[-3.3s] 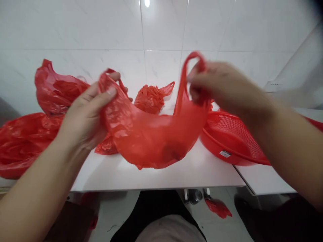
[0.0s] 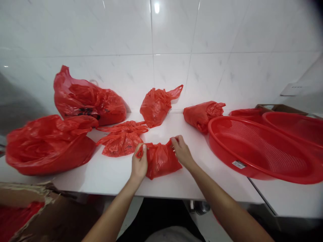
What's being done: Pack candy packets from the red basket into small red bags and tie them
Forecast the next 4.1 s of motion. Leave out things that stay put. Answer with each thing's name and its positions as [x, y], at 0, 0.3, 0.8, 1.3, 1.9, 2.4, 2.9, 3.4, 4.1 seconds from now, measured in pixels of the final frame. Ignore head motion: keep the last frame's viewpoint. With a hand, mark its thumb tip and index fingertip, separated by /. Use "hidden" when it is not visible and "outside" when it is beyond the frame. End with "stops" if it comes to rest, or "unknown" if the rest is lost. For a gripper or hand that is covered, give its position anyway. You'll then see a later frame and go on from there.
small red plastic bag: [161, 160] [161, 164] [162, 160] [162, 161] [167, 157] [167, 157] [167, 158] [167, 156] [152, 162]
left hand: [145, 146]/[148, 151] [148, 149]/[150, 152] [146, 150]/[149, 150] [147, 151]/[149, 151] [150, 149]/[150, 151] [158, 145]/[157, 146] [154, 148]/[155, 149] [150, 146]/[150, 150] [162, 149]/[157, 152]
right hand: [173, 138]/[173, 143] [169, 146]/[171, 148] [171, 145]/[173, 147] [172, 145]/[174, 147] [184, 139]/[184, 143] [175, 145]/[177, 147] [178, 146]/[179, 148] [185, 143]/[186, 145] [187, 136]/[189, 137]

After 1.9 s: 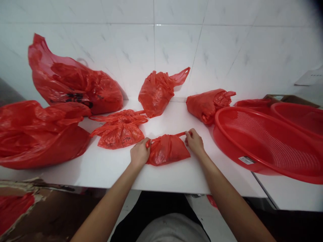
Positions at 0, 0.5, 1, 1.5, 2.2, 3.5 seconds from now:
small red plastic bag: [168, 150] [169, 149] [168, 150] [169, 149] [154, 158] [119, 130]
left hand: [150, 141]/[150, 144] [158, 137]/[158, 138] [154, 141]/[155, 141] [149, 138]/[149, 142] [164, 143]/[158, 147] [136, 143]/[132, 126]
right hand: [187, 131]/[186, 136] [177, 138]/[179, 139] [179, 139]/[180, 140] [188, 135]/[188, 138] [192, 129]/[194, 130] [178, 138]/[179, 140]

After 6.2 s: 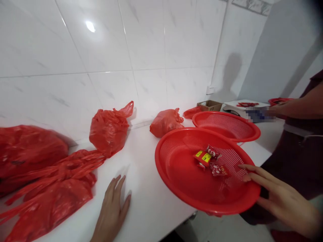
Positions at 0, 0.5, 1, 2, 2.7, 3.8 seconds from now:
small red plastic bag: hidden hidden hidden [134, 114] [116, 174] [110, 213]
red bag stuffed with bags: [167, 123] [167, 123] [148, 124] [139, 130] stops
left hand: [128, 195]/[124, 177] [127, 195]/[123, 177] [122, 193]/[118, 176] [122, 193]/[119, 177] [122, 184]/[127, 180] [103, 191]/[112, 187]
right hand: [246, 191]/[237, 179] [186, 127]/[187, 124] [137, 120]/[139, 120] [141, 104]/[142, 105] [126, 145]/[133, 142] [96, 178]/[91, 190]

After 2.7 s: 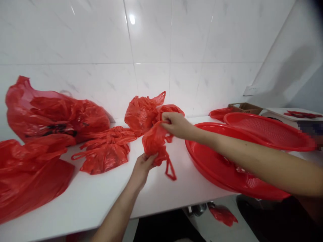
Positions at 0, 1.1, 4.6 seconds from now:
small red plastic bag: [155, 145] [152, 168] hidden
dark red candy packet: [242, 153] [242, 153] [161, 180]
left hand: [158, 153]/[160, 153] [145, 154]/[149, 155] unknown
right hand: [166, 124]/[173, 123] [152, 139]/[146, 147] [160, 190]/[155, 172]

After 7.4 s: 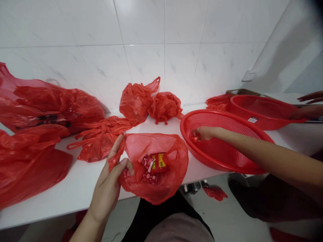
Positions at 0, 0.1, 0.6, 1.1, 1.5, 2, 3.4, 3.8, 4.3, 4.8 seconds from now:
small red plastic bag: [155, 168] [154, 168] [148, 168] [133, 159] [137, 161] [127, 186] [139, 167] [142, 165] [134, 170] [136, 157]
left hand: [127, 156]/[121, 138] [126, 155]/[119, 138] [121, 156]/[114, 142] [70, 137]/[67, 143] [61, 100]/[65, 105] [138, 136]/[129, 149] [128, 150]/[135, 138] [128, 148]/[134, 137] [120, 152]/[128, 141] [110, 157]/[115, 152]

